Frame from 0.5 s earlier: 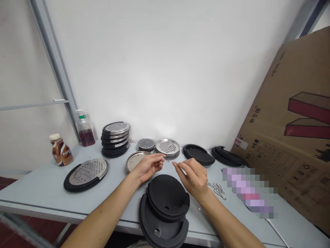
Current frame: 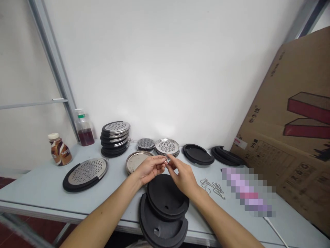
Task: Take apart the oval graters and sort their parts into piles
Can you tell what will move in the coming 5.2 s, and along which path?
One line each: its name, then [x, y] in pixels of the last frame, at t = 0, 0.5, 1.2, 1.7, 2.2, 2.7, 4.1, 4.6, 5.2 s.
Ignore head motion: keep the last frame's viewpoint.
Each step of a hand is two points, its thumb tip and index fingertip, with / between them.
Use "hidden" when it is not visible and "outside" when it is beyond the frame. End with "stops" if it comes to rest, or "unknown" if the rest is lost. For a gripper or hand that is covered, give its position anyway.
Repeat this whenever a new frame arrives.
black oval grater base: [168, 196] [168, 196] [168, 196] [168, 196] [168, 196] [179, 196] [196, 148] stops
black oval grater base: [162, 226] [162, 226] [162, 226] [162, 226] [162, 226] [162, 226] [159, 167] [156, 155] [157, 157]
small metal hook with ring: [168, 160] [168, 161] [169, 159] [172, 160] [205, 175] hidden hidden hidden hidden
small metal hook with ring: hidden hidden hidden hidden hidden hidden [176, 180] [172, 163] [176, 158]
left hand: [166, 160]/[167, 158] [167, 160]/[167, 158] [169, 159]/[170, 160] [170, 167]/[174, 165] [191, 179]/[198, 183] [171, 228]/[178, 209] [153, 172]/[153, 167] [149, 148]/[150, 144] [150, 151]/[152, 145]
right hand: [169, 166]/[167, 155] [169, 162]/[166, 165] [173, 165]/[170, 165] [174, 158]/[170, 157] [207, 174]/[209, 179] [184, 169]/[188, 176] [199, 154]/[198, 156] [169, 165]/[172, 152] [177, 156]/[178, 154]

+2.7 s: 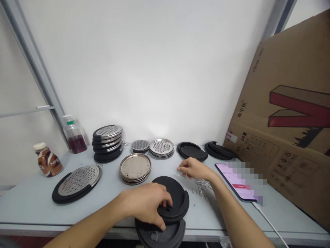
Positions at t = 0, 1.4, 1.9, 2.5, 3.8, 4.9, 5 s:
black oval grater base: [171, 197] [189, 146] stops
black oval grater base: [160, 232] [151, 169] [149, 157] stops
small metal hook with ring: hidden [168, 180] [166, 163] [168, 158] [164, 157] stops
left hand: [166, 229]/[172, 209] [145, 175]/[145, 170] [141, 150]/[143, 147] [142, 153]/[144, 147] [139, 152]/[140, 149] stops
right hand: [178, 168]/[182, 175] [192, 151]/[191, 154] [163, 166]/[165, 152] [170, 156]/[170, 154] [166, 161]/[164, 157] [167, 161]/[169, 162] [167, 161]/[170, 163]

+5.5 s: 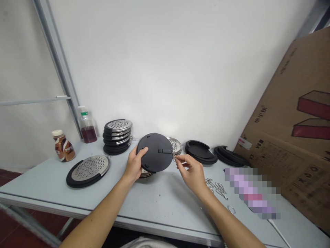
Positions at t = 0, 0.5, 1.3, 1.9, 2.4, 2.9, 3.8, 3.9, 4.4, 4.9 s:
black oval grater base: [155, 152] [156, 153] [162, 186] [159, 192] [159, 187] [160, 188] [166, 191] stops
small metal hook with ring: [174, 156] [175, 154] [172, 162] [167, 166] [165, 163] [166, 163] [171, 159] [171, 160] [170, 159] [168, 165]
left hand: [148, 147]/[149, 143] [149, 148]/[150, 144] [158, 174]/[164, 157] [162, 167]/[167, 165] [161, 163]/[166, 161] [161, 164]/[166, 160] [167, 167]/[169, 156] [168, 164]/[171, 160] [168, 164]/[170, 163] [171, 167]/[172, 162]
right hand: [177, 160]/[175, 158] [176, 160]/[175, 151] [177, 166]/[170, 161] [172, 169]/[168, 167] [170, 167]/[163, 162] [170, 164]/[167, 164] [173, 160]/[171, 163] [175, 159]/[173, 163] [175, 161]/[171, 155] [170, 165]/[169, 164]

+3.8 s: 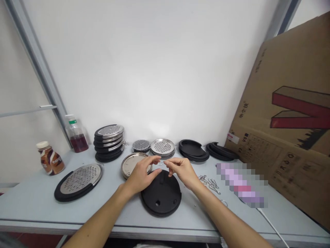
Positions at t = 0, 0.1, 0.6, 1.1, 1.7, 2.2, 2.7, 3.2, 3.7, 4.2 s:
black oval grater base: [161, 193] [161, 193] [161, 193] [161, 193] [161, 193] [161, 193] [161, 193] [161, 193] [160, 192] [160, 169]
small metal hook with ring: [162, 161] [163, 161] [162, 161] [160, 167] [160, 166] [162, 164] [162, 162] [199, 174] hidden hidden
left hand: [160, 169]/[161, 158] [160, 166]/[163, 162] [160, 166]/[162, 164] [163, 169]/[164, 163] [159, 166]/[161, 163] [160, 166]/[160, 163] [160, 168]/[163, 166] [186, 182]/[188, 184] [174, 231]/[174, 185] [157, 165]/[160, 162]
right hand: [165, 161]/[163, 165] [166, 160]/[165, 164] [166, 163]/[162, 157] [162, 166]/[161, 165] [162, 167]/[159, 163] [165, 167]/[158, 161] [163, 161]/[160, 160] [198, 175]/[203, 179] [185, 170]/[184, 172] [170, 173]/[171, 175]

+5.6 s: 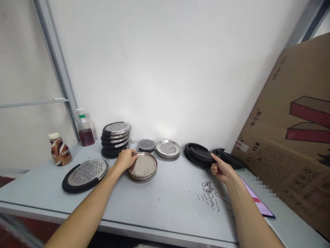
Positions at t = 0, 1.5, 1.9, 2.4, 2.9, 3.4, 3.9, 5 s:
oval steel grater with black base: [117, 128] [117, 128] [118, 129] [113, 133] [161, 160] [174, 176] [167, 167] [160, 181]
small metal hook with ring: hidden hidden hidden hidden [179, 171] [184, 163] [188, 155] [175, 163]
left hand: [138, 156]/[138, 156] [134, 157]/[138, 150] [118, 140]/[109, 130] [108, 140]/[104, 135] [159, 170]/[163, 172] [161, 177]/[170, 169] [163, 171]/[162, 154] [158, 167]/[160, 155]

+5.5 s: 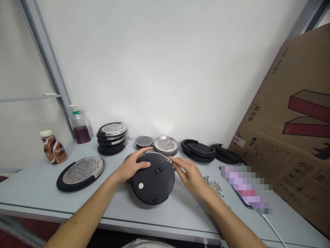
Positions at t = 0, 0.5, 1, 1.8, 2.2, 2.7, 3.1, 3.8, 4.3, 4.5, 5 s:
oval steel grater with black base: [153, 178] [152, 178] [152, 178] [154, 185] [154, 183] [152, 232] [176, 182] [166, 199] stops
small metal hook with ring: [170, 161] [168, 162] [166, 162] [170, 168] [171, 164] [171, 155] [171, 157] [171, 161] [168, 165] [166, 168] [165, 167]
left hand: [151, 163]/[154, 150] [153, 165]/[156, 157] [152, 165]/[156, 156] [156, 172]/[160, 162] [154, 170]/[160, 161] [160, 208]/[168, 197] [177, 190]/[188, 176] [170, 169]/[169, 157] [168, 166]/[169, 164] [167, 165]/[167, 165] [166, 161]/[165, 165]
right hand: [174, 165]/[167, 159] [172, 167]/[168, 162] [170, 165]/[164, 161] [172, 168]/[170, 171] [173, 165]/[170, 167] [173, 160]/[169, 160] unknown

